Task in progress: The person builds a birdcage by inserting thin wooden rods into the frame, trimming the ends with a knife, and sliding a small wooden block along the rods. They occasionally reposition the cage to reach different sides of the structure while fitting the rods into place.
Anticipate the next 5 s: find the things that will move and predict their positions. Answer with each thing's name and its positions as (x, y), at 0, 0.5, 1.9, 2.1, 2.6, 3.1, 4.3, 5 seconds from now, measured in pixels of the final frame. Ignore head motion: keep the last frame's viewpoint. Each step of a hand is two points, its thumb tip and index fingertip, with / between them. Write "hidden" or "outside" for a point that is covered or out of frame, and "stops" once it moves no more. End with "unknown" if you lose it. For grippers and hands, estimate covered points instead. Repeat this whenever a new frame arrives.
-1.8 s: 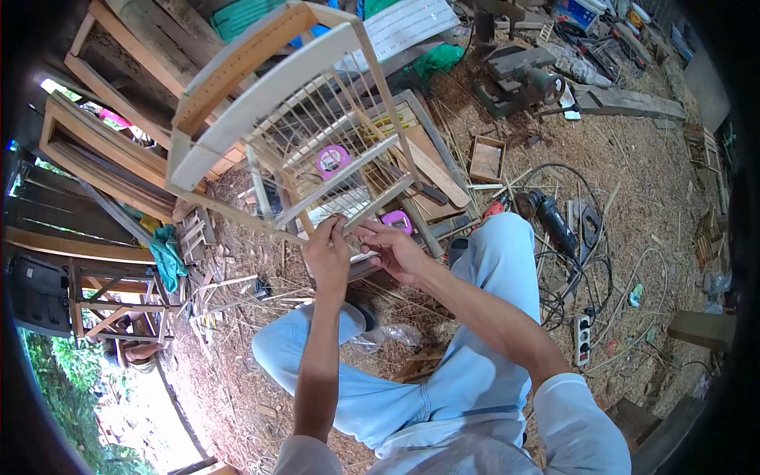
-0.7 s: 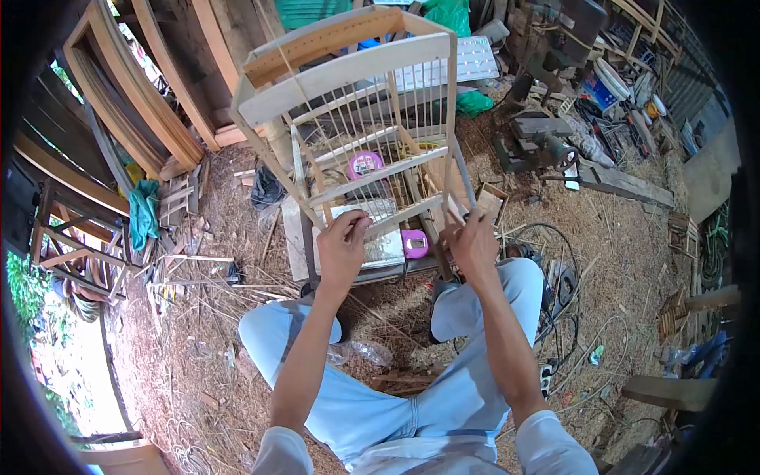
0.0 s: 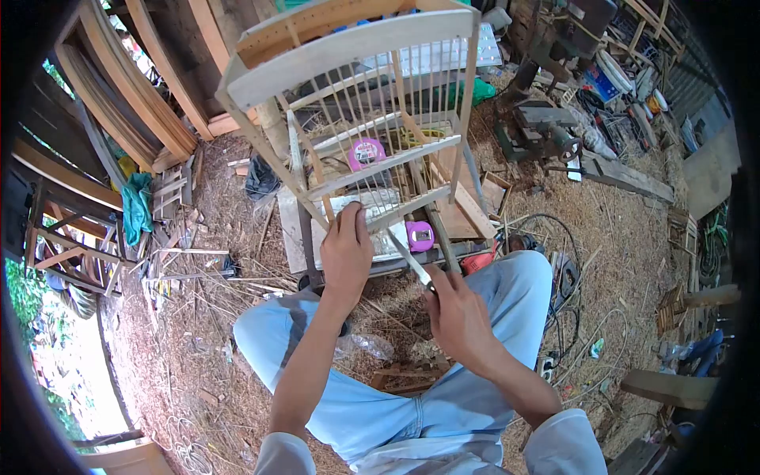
wooden birdcage frame: (359, 119) (367, 119) (359, 119) (353, 116) (349, 118) (371, 123) (378, 113) (363, 105)
knife with dark handle: (411, 260) (397, 247) (496, 168) (465, 192) (466, 195) (464, 198) (461, 196) (462, 173)
thin wooden rod: (322, 116) (340, 109) (298, 112) (290, 114) (284, 108) (315, 121) (308, 116) (352, 44)
left hand: (362, 212)/(358, 203) (360, 213)/(358, 206) (371, 213)/(368, 209) (370, 212)/(366, 208) (371, 213)/(367, 210) (379, 220)/(379, 216) (379, 218)/(378, 214) (337, 93)/(323, 22)
right hand: (433, 293)/(429, 257) (422, 296)/(413, 249) (493, 212)/(490, 199) (469, 189)/(469, 180) (464, 191)/(465, 183) (463, 192)/(459, 187) (462, 190)/(459, 194) (464, 184)/(462, 173)

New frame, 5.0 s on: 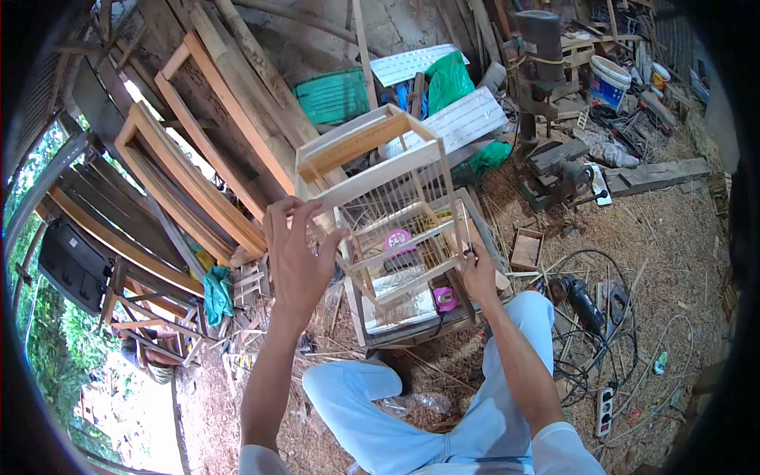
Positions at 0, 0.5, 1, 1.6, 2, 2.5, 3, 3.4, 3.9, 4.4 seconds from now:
wooden birdcage frame: (382, 208) (375, 208) (370, 211) (358, 206) (336, 213) (342, 256) (340, 268) (356, 253) (369, 246) (365, 245)
knife with dark handle: (469, 241) (463, 246) (462, 249) (469, 243) (464, 161) (313, 286) (289, 299) (298, 278) (330, 260) (341, 273)
thin wooden rod: (330, 202) (319, 203) (318, 192) (263, 155) (226, 235) (262, 294) (270, 313) (272, 290) (299, 282) (306, 276)
left hand: (331, 227)/(312, 198) (333, 210)/(327, 198) (333, 204)/(321, 192) (278, 161)/(266, 152) (259, 229)/(249, 226) (284, 286)/(279, 288) (283, 303)/(287, 301) (287, 286)/(294, 286) (306, 277)/(313, 273) (307, 274)/(311, 272)
right hand: (471, 250)/(471, 241) (462, 252)/(463, 240) (456, 258)/(461, 240) (452, 242)/(471, 223) (451, 162)/(448, 140) (308, 286)/(308, 280) (299, 303)/(299, 295) (313, 291)/(313, 280) (327, 278)/(335, 265) (326, 269)/(329, 262)

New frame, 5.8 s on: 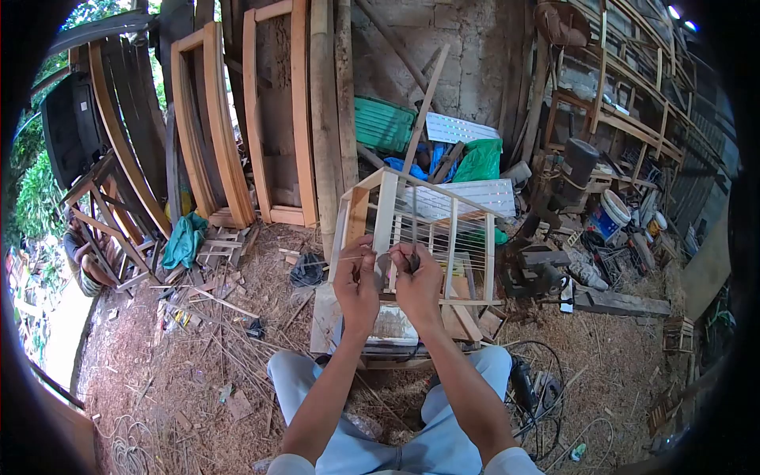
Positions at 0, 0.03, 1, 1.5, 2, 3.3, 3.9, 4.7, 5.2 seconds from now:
wooden birdcage frame: (416, 243) (416, 243) (392, 259) (383, 257) (378, 258) (387, 262) (397, 225) (400, 243) (394, 244)
knife with dark handle: (413, 254) (414, 254) (362, 263) (345, 276) (342, 268) (460, 278) (433, 305) hidden hidden
thin wooden rod: (374, 255) (374, 255) hidden hidden hidden hidden hidden (406, 276) (398, 274)
left hand: (370, 252)/(372, 252) (370, 252)/(372, 253) (352, 265)/(347, 263) (333, 285)/(311, 274) (333, 288)/(333, 286) (345, 277)/(356, 274) (348, 289)/(353, 279) (356, 315)/(360, 305) (357, 320)/(357, 310)
right hand: (396, 262)/(394, 251) (395, 261)/(394, 251) (380, 286)/(376, 268) (363, 293)/(364, 278) (354, 283)/(356, 271) (447, 291)/(458, 283) (441, 318)/(446, 308) (372, 316)/(374, 305) (374, 315)/(376, 311)

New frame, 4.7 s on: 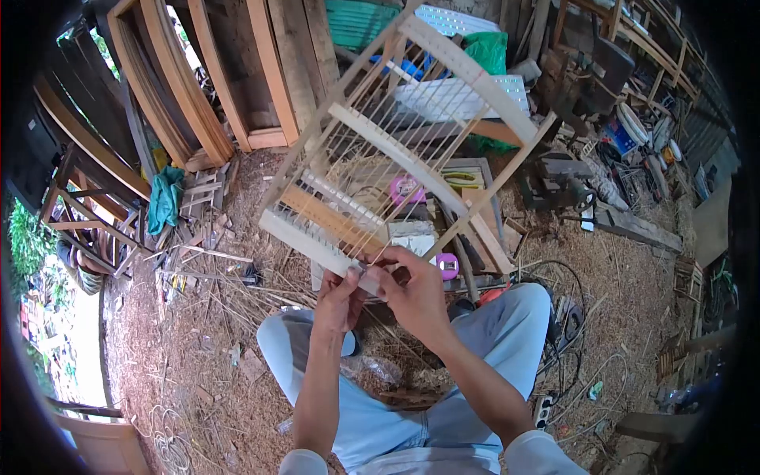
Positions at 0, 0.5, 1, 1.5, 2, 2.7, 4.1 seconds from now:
wooden birdcage frame: (404, 154) (395, 157) (402, 155) (407, 154) (407, 155) (414, 172) (428, 171)
thin wooden rod: (418, 204) (406, 202) (416, 196) (421, 195) (421, 197) (440, 213) hidden
left hand: (352, 268)/(356, 248) (354, 275)/(353, 256) (358, 276)/(354, 257) (359, 277)/(354, 252) (359, 278)/(354, 252) (364, 280)/(360, 255) (358, 259)/(365, 243)
right hand: (374, 269)/(375, 252) (377, 267)/(379, 261) (378, 270)/(377, 263) (381, 268)/(381, 263) (378, 267)/(379, 261) (370, 271)/(376, 268) (488, 250)/(494, 225)

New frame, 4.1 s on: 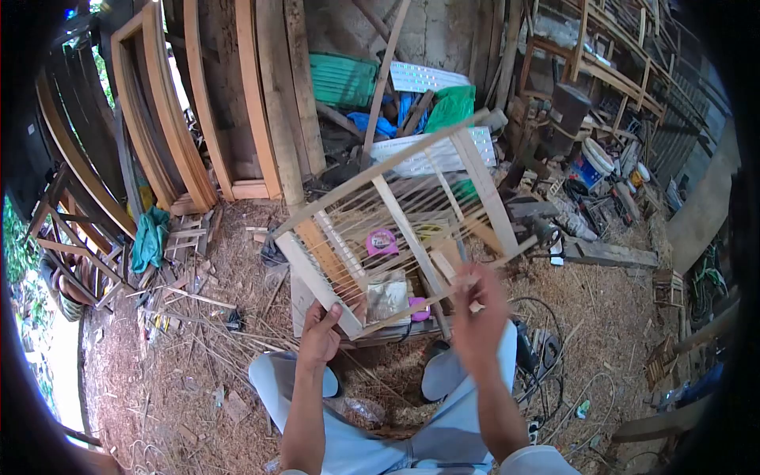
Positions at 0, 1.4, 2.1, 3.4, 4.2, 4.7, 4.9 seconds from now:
wooden birdcage frame: (398, 226) (382, 207) (373, 205) (379, 205) (383, 205) (362, 198) (361, 199)
left hand: (340, 301)/(345, 288) (377, 206)/(380, 172) (354, 278)/(351, 266) (368, 277)/(364, 270) (366, 282)/(364, 274) (351, 203)/(350, 197) (348, 201)/(350, 193)
right hand: (448, 287)/(452, 267) (391, 295)/(392, 291) (435, 259)/(431, 252) (437, 266)/(438, 258) (437, 267)/(439, 256) (437, 250)/(438, 240) (439, 239)/(442, 227)

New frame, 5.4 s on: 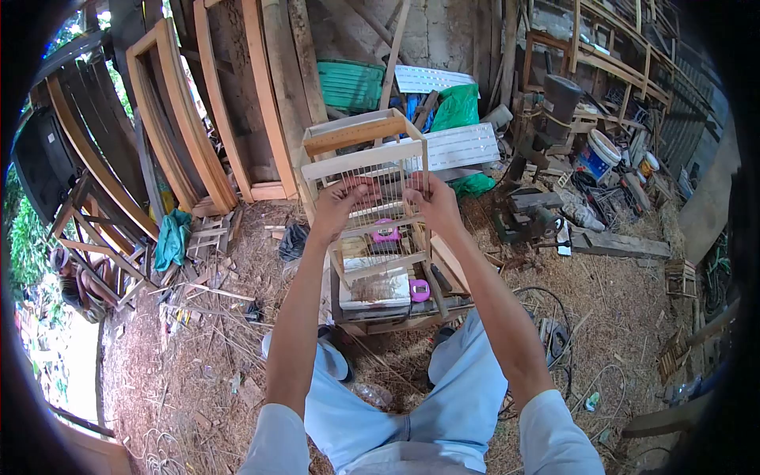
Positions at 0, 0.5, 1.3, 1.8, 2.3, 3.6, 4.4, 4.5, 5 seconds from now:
thin wooden rod: hidden hidden hidden (350, 335) (351, 336) (312, 315) (342, 259) (342, 260) (313, 212)
left hand: (365, 184)/(371, 178) (366, 184)/(372, 180) (305, 293)/(306, 287) (349, 349)/(350, 349) (363, 357)/(364, 355) (286, 278)/(283, 270) (337, 221)/(333, 216) stops
right hand: (406, 189)/(413, 176) (406, 190)/(407, 190) (347, 334)/(350, 337) (368, 364)/(371, 364) (366, 357)/(367, 354) (326, 310)/(323, 311) (373, 313)/(369, 310) (374, 313)/(370, 310) (375, 299)/(371, 294)

